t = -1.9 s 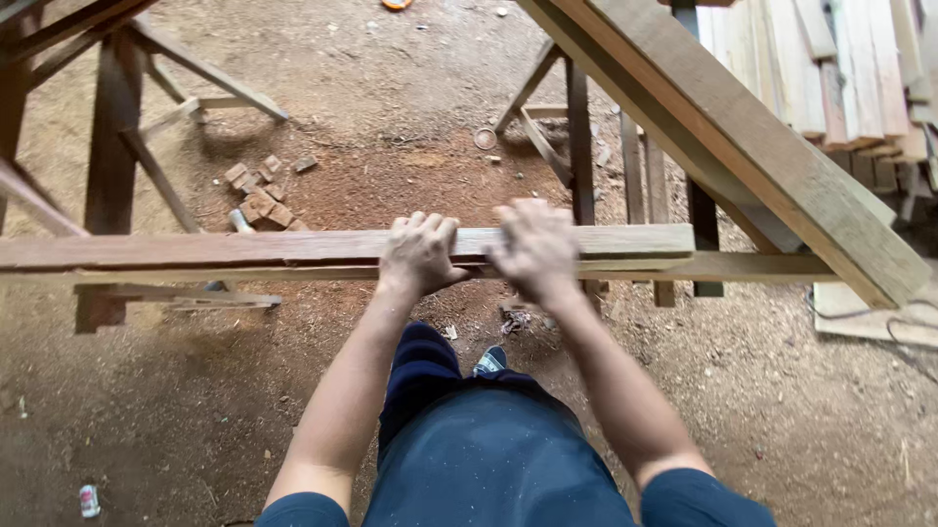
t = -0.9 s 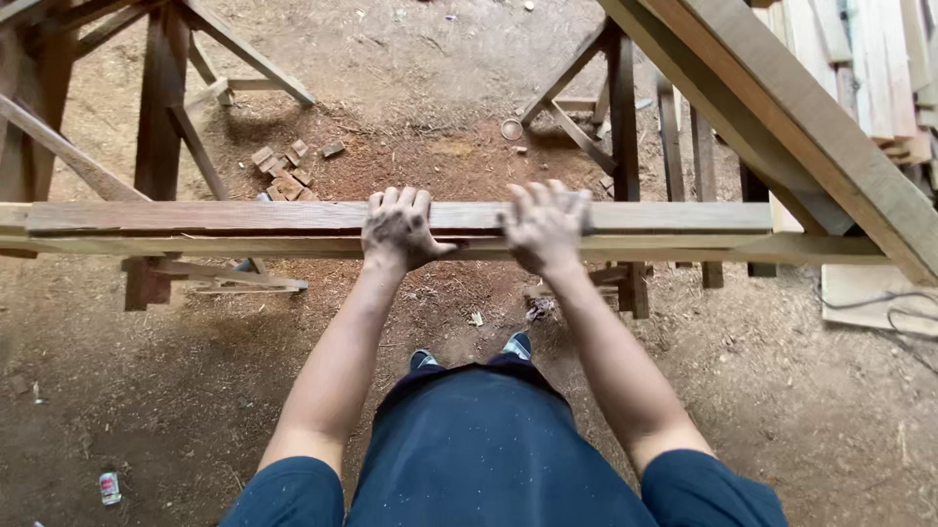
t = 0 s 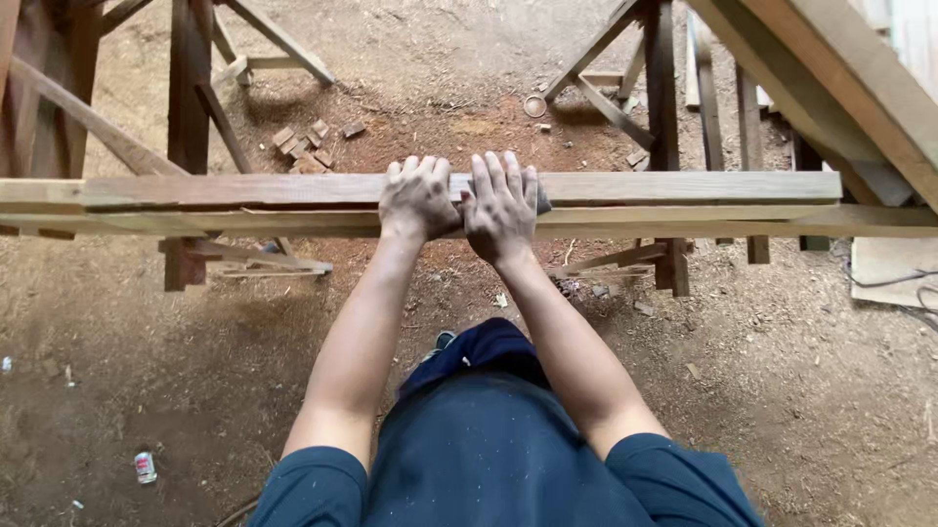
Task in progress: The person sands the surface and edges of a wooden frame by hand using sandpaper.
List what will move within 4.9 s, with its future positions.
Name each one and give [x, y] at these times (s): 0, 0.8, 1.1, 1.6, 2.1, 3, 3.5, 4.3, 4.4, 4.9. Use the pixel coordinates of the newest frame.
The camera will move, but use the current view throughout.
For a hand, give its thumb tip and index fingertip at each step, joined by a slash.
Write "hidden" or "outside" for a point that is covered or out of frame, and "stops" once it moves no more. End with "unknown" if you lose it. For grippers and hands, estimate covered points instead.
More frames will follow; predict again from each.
folded piece of sandpaper: [513, 195] [492, 179] [649, 176] [549, 187] [482, 195] [588, 193] [464, 195] [436, 191] [428, 205] [441, 203]
left hand: [470, 204]/[442, 181] [445, 200]/[418, 175] [459, 227]/[411, 187] [465, 228]/[414, 192] [450, 211]/[421, 186] [428, 215]/[395, 156] [378, 178]/[350, 195] [381, 179]/[353, 194] [384, 180]/[356, 183] [474, 233]/[452, 177]
right hand: [479, 181]/[488, 150] [456, 177]/[459, 144] [610, 153]/[628, 134] [521, 163]/[532, 151] [456, 183]/[473, 158] [564, 172]/[589, 146] [424, 188]/[444, 153] [396, 197]/[408, 151] [409, 196]/[420, 139] [480, 185]/[493, 171]

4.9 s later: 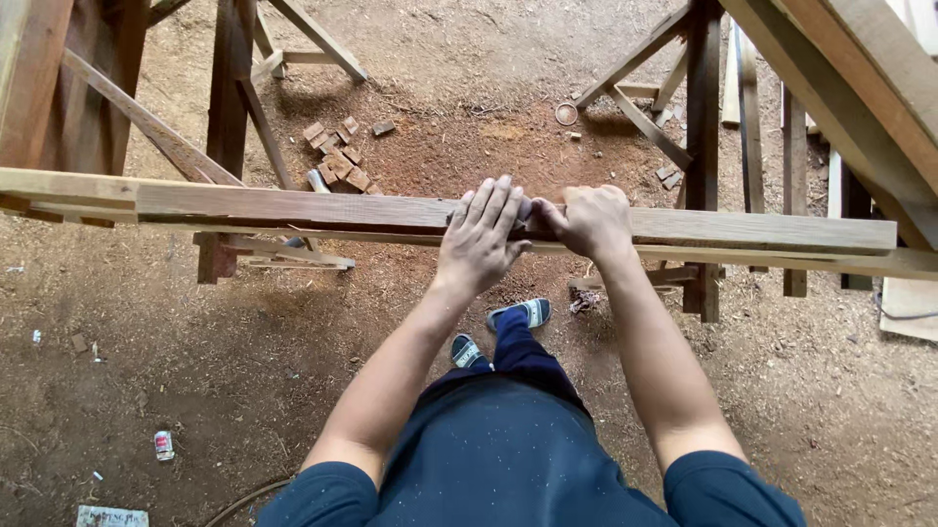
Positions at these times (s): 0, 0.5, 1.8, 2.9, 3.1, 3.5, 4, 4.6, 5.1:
folded piece of sandpaper: [501, 212] [413, 203] [479, 214] [493, 217] [457, 210] [468, 212] [454, 205] [440, 176] [421, 179]
left hand: [530, 245]/[516, 187] [479, 216]/[420, 178] [533, 244]/[484, 205] [517, 263]/[504, 199] [495, 247]/[463, 191] [503, 259]/[469, 204] [455, 215]/[462, 187] [487, 190]/[449, 155] [475, 183]/[426, 152]
right hand: [541, 198]/[554, 185] [565, 192]/[568, 204] [560, 235]/[568, 197] [570, 256]/[576, 209] [573, 253]/[582, 212] [573, 251]/[586, 213] [570, 246]/[589, 214] [510, 214]/[521, 188] [500, 214]/[519, 192]

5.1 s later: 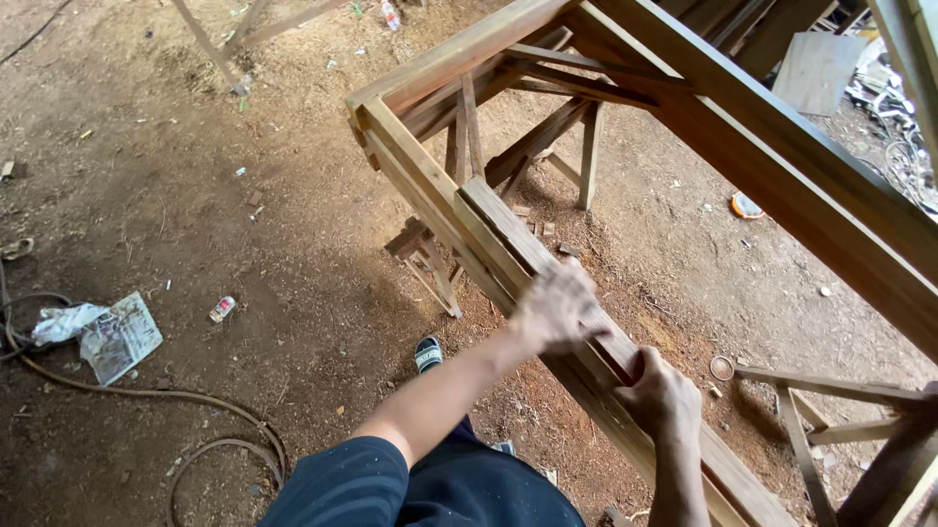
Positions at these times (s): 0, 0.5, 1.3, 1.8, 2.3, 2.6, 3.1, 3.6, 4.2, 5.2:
folded piece of sandpaper: [572, 297] [569, 284] [603, 316] [616, 330] [623, 327] [555, 253] [558, 272] [530, 226] [531, 212] [511, 202]
left hand: [613, 339]/[593, 282] [603, 324]/[580, 276] [631, 366]/[591, 312] [637, 381]/[610, 327] [640, 375]/[614, 319] [610, 307]/[576, 248] [601, 313]/[563, 278] [574, 257]/[537, 231] [586, 261]/[549, 239] [522, 199]/[518, 183]
right hand: [607, 378]/[638, 376] [619, 384]/[646, 376] [614, 389]/[652, 349] [614, 389]/[654, 356] [608, 384]/[655, 358] [616, 390]/[656, 353] [622, 392]/[658, 366] [628, 385]/[666, 360] [632, 391]/[671, 369] [641, 405]/[674, 389]

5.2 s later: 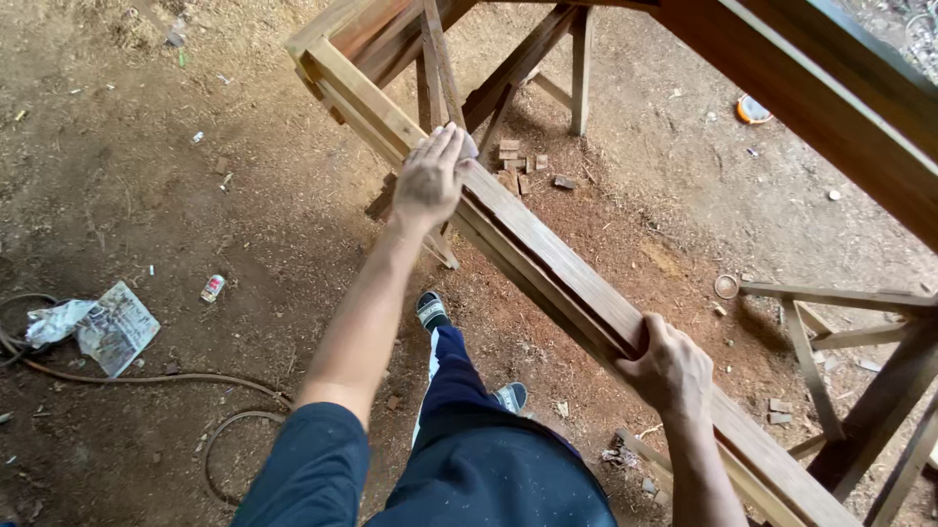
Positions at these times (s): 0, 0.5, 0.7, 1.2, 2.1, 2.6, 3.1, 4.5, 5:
folded piece of sandpaper: [453, 149] [452, 149] [448, 159] [496, 181] [504, 185] [463, 123] [540, 254] [491, 217] [473, 192]
left hand: [464, 145]/[459, 125] [457, 155]/[459, 136] [450, 160]/[457, 139] [475, 147]/[479, 132] [475, 160]/[494, 162] [454, 114]/[469, 99] [542, 265]/[558, 258] [518, 226]/[520, 228] [504, 199]/[500, 213]
right hand: [612, 352]/[645, 332] [624, 353]/[653, 330] [620, 350]/[654, 333] [615, 341]/[654, 334] [619, 343]/[649, 332] [618, 335]/[650, 329] [614, 336]/[648, 327] [633, 340]/[664, 321] [630, 338]/[666, 318]

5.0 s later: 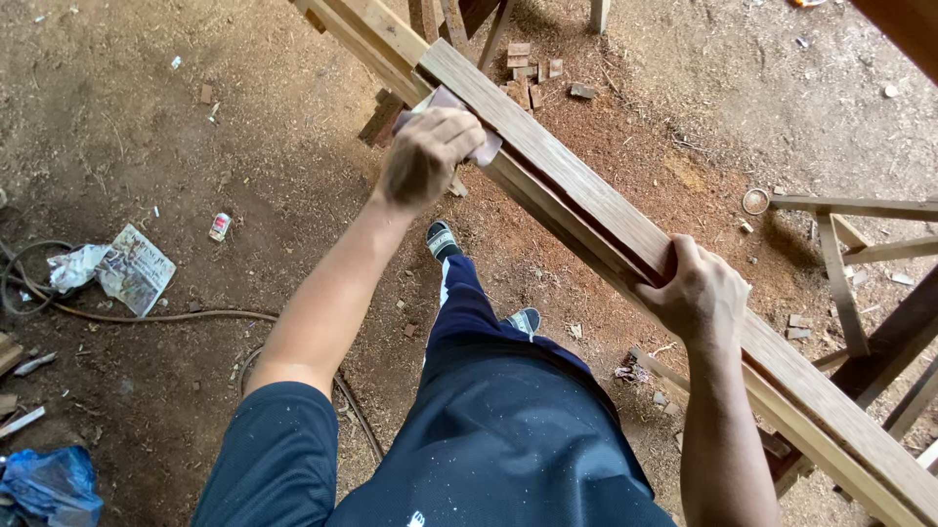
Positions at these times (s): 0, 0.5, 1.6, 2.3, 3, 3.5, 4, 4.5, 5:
folded piece of sandpaper: [456, 126] [439, 105] [433, 86] [448, 110] [494, 160] [490, 133] [474, 129] [425, 88] [432, 104]
left hand: [490, 133]/[488, 149] [489, 120]/[482, 128] [473, 93]/[473, 103] [472, 111]/[474, 115] [502, 144]/[504, 148] [495, 116]/[498, 139] [493, 118]/[491, 127] [459, 90]/[451, 92] [429, 105]/[437, 96]
right hand: [633, 278]/[672, 257] [633, 279]/[674, 262] [634, 279]/[682, 244] [553, 233]/[614, 169] [550, 214]/[609, 162] [553, 214]/[616, 158] [548, 224]/[616, 155] [553, 227]/[624, 161] [554, 219]/[625, 159]

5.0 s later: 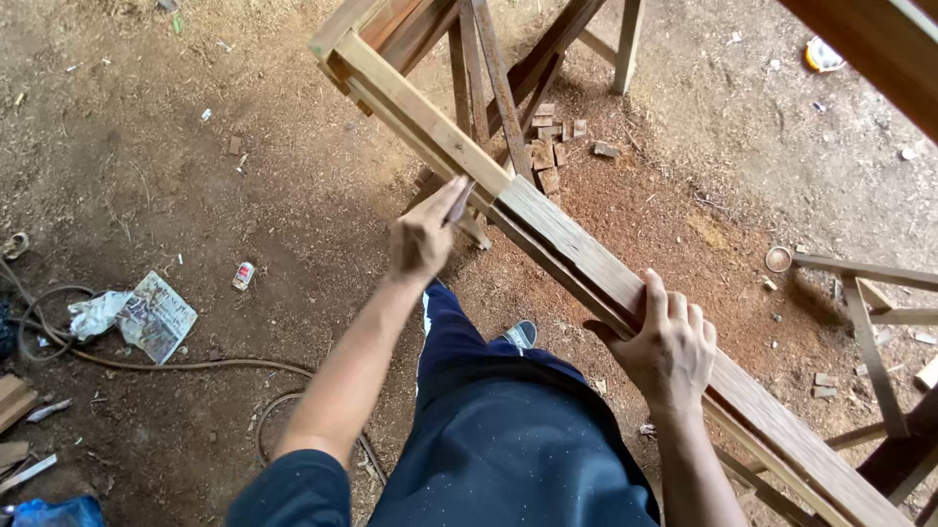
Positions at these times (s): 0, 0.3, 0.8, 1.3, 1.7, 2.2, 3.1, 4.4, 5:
folded piece of sandpaper: [459, 201] [495, 211] [507, 231] [498, 220] [506, 230] [551, 263] [534, 244] [530, 282] [508, 251]
left hand: [456, 202]/[464, 192] [475, 198]/[488, 187] [525, 230]/[531, 232] [525, 224]/[526, 225] [536, 219]/[533, 233] [553, 238]/[553, 243] [564, 236]/[557, 243] [507, 202]/[522, 176] [514, 189]/[507, 187]
right hand: [583, 328]/[655, 273] [591, 319]/[659, 272] [593, 311]/[656, 269] [596, 311]/[660, 269] [597, 307]/[659, 267] [594, 302]/[654, 265] [597, 300]/[653, 259] [522, 301]/[539, 282] [478, 255]/[502, 233]

